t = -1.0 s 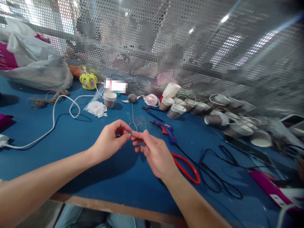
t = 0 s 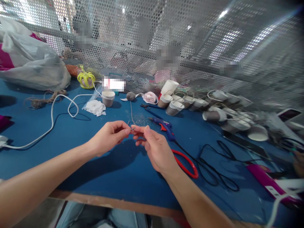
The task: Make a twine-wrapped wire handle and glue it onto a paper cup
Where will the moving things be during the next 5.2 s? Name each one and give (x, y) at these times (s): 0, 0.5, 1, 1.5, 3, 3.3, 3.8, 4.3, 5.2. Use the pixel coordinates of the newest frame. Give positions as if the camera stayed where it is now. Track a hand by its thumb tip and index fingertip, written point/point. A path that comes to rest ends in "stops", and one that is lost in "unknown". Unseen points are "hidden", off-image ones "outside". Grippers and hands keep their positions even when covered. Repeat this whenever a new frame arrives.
left hand: (133, 129)/(128, 136) (133, 132)/(128, 134) (133, 134)/(127, 134) (136, 136)/(127, 137) (130, 129)/(126, 131) (128, 128)/(124, 130) (137, 137)/(130, 139) (139, 136)/(132, 138) (129, 127)/(125, 130)
right hand: (145, 126)/(132, 128) (144, 126)/(130, 127) (143, 127)/(129, 128) (132, 134)/(130, 133) (135, 135)/(131, 125) stops

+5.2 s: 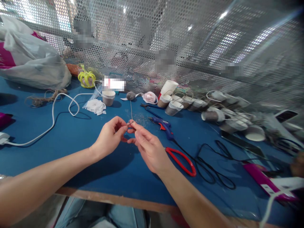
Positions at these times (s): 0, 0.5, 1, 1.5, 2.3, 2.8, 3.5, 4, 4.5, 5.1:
twine-wrapped wire: (129, 125) (127, 127) (131, 128) (131, 129) (133, 134) (133, 134) (133, 134) (133, 134) stops
left hand: (129, 126)/(125, 129) (128, 125)/(124, 127) (129, 129)/(126, 130) (127, 129)/(126, 132) (130, 134)/(131, 137) (131, 134)/(129, 137) (129, 134)/(130, 136) (130, 135)/(130, 137) stops
right hand: (135, 131)/(130, 123) (143, 125)/(137, 133) (143, 125)/(146, 134) (136, 129)/(141, 143) (138, 129)/(139, 139) (133, 131)/(139, 139) (134, 131)/(138, 137) (134, 131)/(139, 139) (136, 128)/(140, 142) (139, 127)/(139, 135)

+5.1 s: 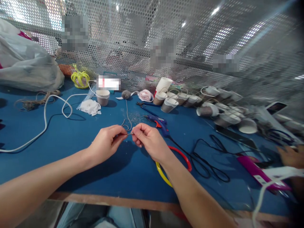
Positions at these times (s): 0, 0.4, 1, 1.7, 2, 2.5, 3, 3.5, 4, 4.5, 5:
twine-wrapped wire: (129, 134) (128, 134) (130, 127) (129, 132) (132, 127) (131, 123) (139, 118) (135, 111) (135, 111) (134, 113) (131, 116)
left hand: (125, 135)/(126, 138) (124, 135)/(125, 136) (121, 131)/(120, 136) (123, 135)/(121, 141) (121, 134)/(120, 130) (117, 124)/(116, 125) (129, 124)/(125, 130) (132, 118)/(129, 125) (131, 119)/(127, 127) (130, 120)/(126, 128) (130, 121)/(125, 128)
right hand: (132, 126)/(133, 134) (129, 130)/(134, 141) (148, 115)/(139, 128) (136, 122)/(139, 134) (139, 121)/(142, 132) (144, 118)/(146, 128) (139, 120)/(134, 119) (129, 113)/(130, 113) (129, 113)/(130, 113) (132, 109)/(131, 112) (129, 115)/(128, 114)

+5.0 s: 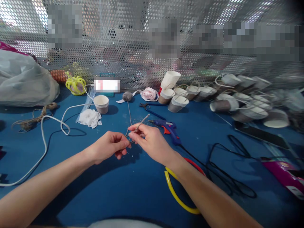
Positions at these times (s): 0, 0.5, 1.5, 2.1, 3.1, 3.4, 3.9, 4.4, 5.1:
twine-wrapped wire: (133, 134) (135, 135) (130, 140) (130, 141) (131, 141) (132, 145) (129, 144) stops
left hand: (132, 141)/(128, 148) (130, 144)/(136, 139) (124, 129)/(128, 136) (121, 128)/(123, 133) (120, 124)/(121, 129) (122, 128)/(123, 134) (118, 122)/(120, 125) (122, 124)/(122, 130) (123, 125)/(124, 130)
right hand: (131, 132)/(130, 131) (134, 126)/(136, 127) (134, 127)/(134, 134) (139, 124)/(137, 130) (145, 120)/(140, 128) (140, 124)/(141, 132) (135, 128)/(132, 132) (140, 125)/(135, 132) (139, 125)/(138, 133)

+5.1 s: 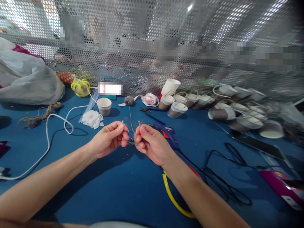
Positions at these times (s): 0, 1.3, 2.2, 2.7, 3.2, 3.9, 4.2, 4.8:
twine-wrapped wire: (132, 143) (136, 149) (133, 152) (137, 150) (132, 157) (133, 165) (132, 161) (125, 158)
left hand: (126, 126)/(126, 131) (126, 141)/(120, 142) (132, 153)/(131, 153) (118, 136)/(115, 123) (126, 142)/(125, 144) (130, 149)/(126, 148) (128, 144)/(125, 143) (132, 151)/(128, 153)
right hand: (140, 127)/(139, 134) (149, 138)/(147, 141) (133, 153)/(134, 157) (137, 149)/(139, 154) (135, 153)/(134, 142) (142, 145)/(141, 148) (140, 147)/(138, 147) (136, 152)/(134, 147)

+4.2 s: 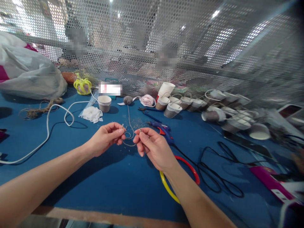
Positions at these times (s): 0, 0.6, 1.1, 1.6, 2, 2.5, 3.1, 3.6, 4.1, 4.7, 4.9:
twine-wrapped wire: (130, 146) (124, 145) (127, 151) (134, 135) (130, 123) (144, 94) (121, 109) (123, 115) (122, 116) (120, 117) (120, 118)
twine-wrapped paper cup: (105, 104) (105, 104) (105, 104) (105, 104) (105, 104) (112, 104) (118, 128) stops
left hand: (127, 130)/(124, 132) (130, 138)/(126, 142) (131, 141)/(127, 146) (129, 132)/(131, 132) (127, 122)/(125, 125) (116, 109)/(112, 94) (119, 129)/(119, 113) (117, 118)/(119, 119) (115, 119)/(117, 121) (115, 121)/(115, 124) (114, 124)/(115, 127)
right hand: (138, 133)/(137, 134) (135, 137)/(132, 135) (131, 142)/(132, 147) (144, 123)/(141, 127) (134, 124)/(131, 128) (149, 100)/(150, 104) (127, 117)/(128, 120) (126, 120)/(126, 123) (127, 121)/(128, 125) stops

